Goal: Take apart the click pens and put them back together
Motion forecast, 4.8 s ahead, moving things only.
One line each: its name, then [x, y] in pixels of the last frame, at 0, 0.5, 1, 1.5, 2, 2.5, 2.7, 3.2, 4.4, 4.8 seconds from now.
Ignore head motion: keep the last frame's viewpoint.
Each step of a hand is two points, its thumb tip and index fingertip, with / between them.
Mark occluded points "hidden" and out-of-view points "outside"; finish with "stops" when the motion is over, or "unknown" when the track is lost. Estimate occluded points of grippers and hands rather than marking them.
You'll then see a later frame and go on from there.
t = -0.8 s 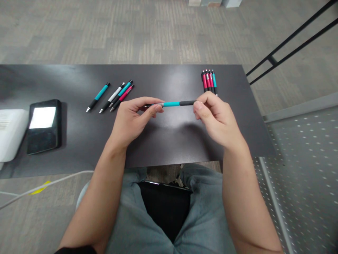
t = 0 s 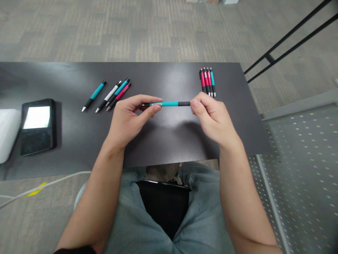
teal click pen: [170, 104] [168, 107] [170, 112] [168, 107] [168, 107] [119, 89] [119, 95] [129, 99] [169, 104] [167, 105]
black pen grip section: [185, 104] [182, 107] [181, 110] [180, 107] [179, 100] [119, 75] [116, 82] [129, 86] [174, 91] [174, 96]
silver pen tip cone: hidden hidden hidden hidden hidden [144, 107] [145, 106] [154, 96] [204, 99] [201, 98]
left hand: [167, 106]/[159, 102] [166, 109]/[160, 108] [171, 112]/[166, 117] [165, 108]/[164, 109] [171, 111]/[165, 111] [126, 90]/[121, 95] [125, 94]/[119, 101] [135, 103]/[129, 103] [177, 108]/[165, 105] [171, 109]/[164, 107]
right hand: [186, 101]/[195, 115] [183, 100]/[199, 116] [179, 105]/[194, 117] [183, 96]/[191, 115] [166, 113]/[176, 107] [156, 115]/[153, 107] [148, 111]/[143, 106] [145, 92]/[155, 92] [201, 97]/[201, 94] [196, 98]/[197, 94]

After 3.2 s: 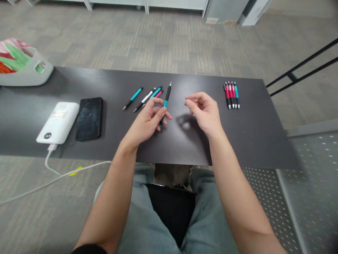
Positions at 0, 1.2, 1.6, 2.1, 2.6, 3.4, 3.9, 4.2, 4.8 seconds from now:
teal click pen: [166, 104] [200, 111] [197, 112] [193, 116] [192, 117] [189, 118] [190, 118] [189, 117] [191, 119]
black pen grip section: [168, 93] [207, 101] [204, 105] [203, 113] [202, 115] [199, 116] stops
silver pen tip cone: [185, 103] [236, 109] [232, 108] [229, 108] [223, 111] [208, 115] [210, 119] hidden hidden
left hand: [173, 107]/[163, 107] [210, 115]/[195, 112] [201, 116]/[193, 113] [192, 120]/[191, 117] [191, 119]/[189, 117] [187, 122]/[186, 120] [188, 121]/[185, 121] [186, 119]/[184, 119] [190, 120]/[187, 123]
right hand: [179, 99]/[184, 100] [235, 107]/[229, 105] [230, 108]/[225, 104] [227, 109]/[222, 104] [222, 112]/[216, 107] [203, 116]/[204, 116] [204, 116]/[208, 124] [201, 118]/[206, 124] [204, 118]/[208, 125]

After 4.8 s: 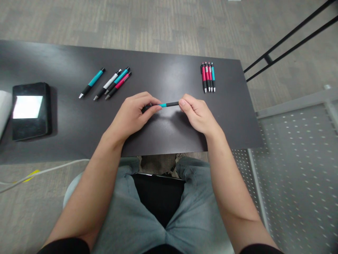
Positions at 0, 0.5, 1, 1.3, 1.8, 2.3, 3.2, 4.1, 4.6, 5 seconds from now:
teal click pen: [163, 105] [164, 104] [164, 106] [163, 105] [160, 94] [166, 95] [237, 101] [255, 81] [229, 79] [221, 79]
black pen grip section: [172, 104] [173, 102] [173, 104] [172, 103] [169, 88] [149, 96] [221, 106] [240, 91] [227, 88] [223, 86]
silver pen tip cone: hidden hidden hidden hidden [179, 84] [135, 96] [212, 110] [233, 95] [226, 94] [224, 90]
left hand: [162, 107]/[161, 110] [161, 105]/[160, 108] [162, 108]/[160, 112] [161, 107]/[158, 109] [161, 96]/[161, 95] [170, 98]/[163, 97] [153, 92]/[163, 98] [162, 99]/[166, 104] [165, 94]/[168, 101] [157, 88]/[162, 94]
right hand: [173, 103]/[183, 111] [175, 99]/[184, 110] [176, 101]/[183, 111] [174, 99]/[184, 110] [178, 93]/[177, 101] [181, 86]/[180, 93] [285, 82]/[240, 86] [265, 68]/[231, 72] [222, 64]/[224, 71] [218, 74]/[226, 72]

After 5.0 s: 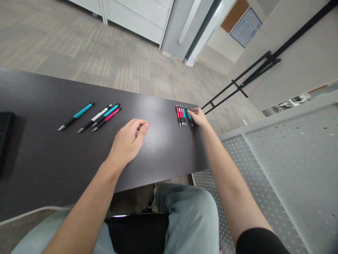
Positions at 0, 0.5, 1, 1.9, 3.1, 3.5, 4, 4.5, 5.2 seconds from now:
white click pen: [98, 116] [98, 116] [98, 116] [97, 103] [156, 134] [156, 134] [157, 134] [154, 135] [157, 131]
black pen grip section: [87, 126] hidden hidden hidden [148, 126] [147, 126] [146, 127] [143, 133] [146, 127]
silver pen tip cone: [80, 131] hidden hidden hidden hidden hidden [145, 128] [137, 135] [131, 135]
left hand: [147, 124]/[149, 127] [120, 119]/[119, 119] [87, 119]/[85, 117] [85, 111]/[84, 113] [152, 114]/[153, 122] [148, 116]/[149, 122] [151, 121]/[141, 127] [145, 126]/[127, 141] [129, 138]/[132, 136]
right hand: [186, 112]/[191, 111] [190, 122]/[193, 123] [191, 121]/[194, 121] [203, 119]/[206, 118] [157, 131]/[153, 143] [153, 134]/[150, 139] [153, 135]/[151, 135] [149, 136]/[147, 135] [151, 133]/[151, 132]

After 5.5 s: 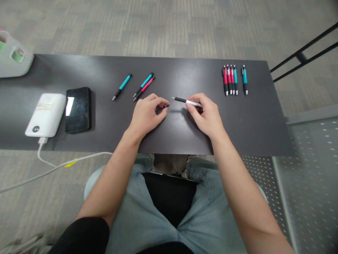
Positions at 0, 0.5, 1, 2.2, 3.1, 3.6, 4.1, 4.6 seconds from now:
white click pen: [192, 103] [184, 110] [191, 101] [198, 106] [196, 107] [198, 107] [212, 103] [212, 104]
black pen grip section: [181, 99] [181, 101] [189, 91] [191, 96] [190, 97] [184, 95] [176, 89] [175, 107]
left hand: [165, 111]/[169, 107] [189, 97]/[182, 97] [194, 81]/[191, 91] [205, 92]/[183, 100] [204, 91]/[183, 100] [197, 82]/[176, 93] [184, 85]/[167, 91] [179, 111]/[181, 108]
right hand: [186, 105]/[185, 104] [182, 105]/[176, 118] [189, 100]/[181, 111] [189, 105]/[185, 100] [184, 108]/[188, 106] [189, 106]/[187, 107] [204, 99]/[201, 102] [204, 99]/[202, 103]

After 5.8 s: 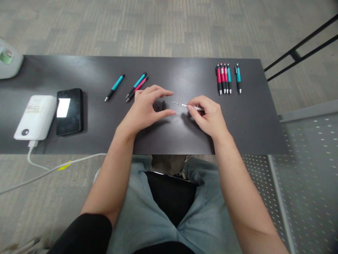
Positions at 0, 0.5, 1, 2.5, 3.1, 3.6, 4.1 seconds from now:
white click pen: [194, 107] [199, 105] [203, 103] [202, 104] [202, 104] [202, 104] [198, 105]
small metal pen spring: [177, 103] [172, 101] [172, 104] [173, 107] [168, 107] stops
left hand: [179, 113]/[171, 101] [169, 102]/[170, 103] [169, 105]/[171, 105] [172, 109]/[178, 109] [171, 112]/[171, 105] [165, 114]/[167, 103] [174, 112]/[171, 97]
right hand: [187, 106]/[187, 110] [190, 103]/[192, 106] [193, 98]/[195, 103] [191, 97]/[195, 104] [191, 98]/[194, 104] [192, 98]/[194, 104] [187, 102]/[191, 107]

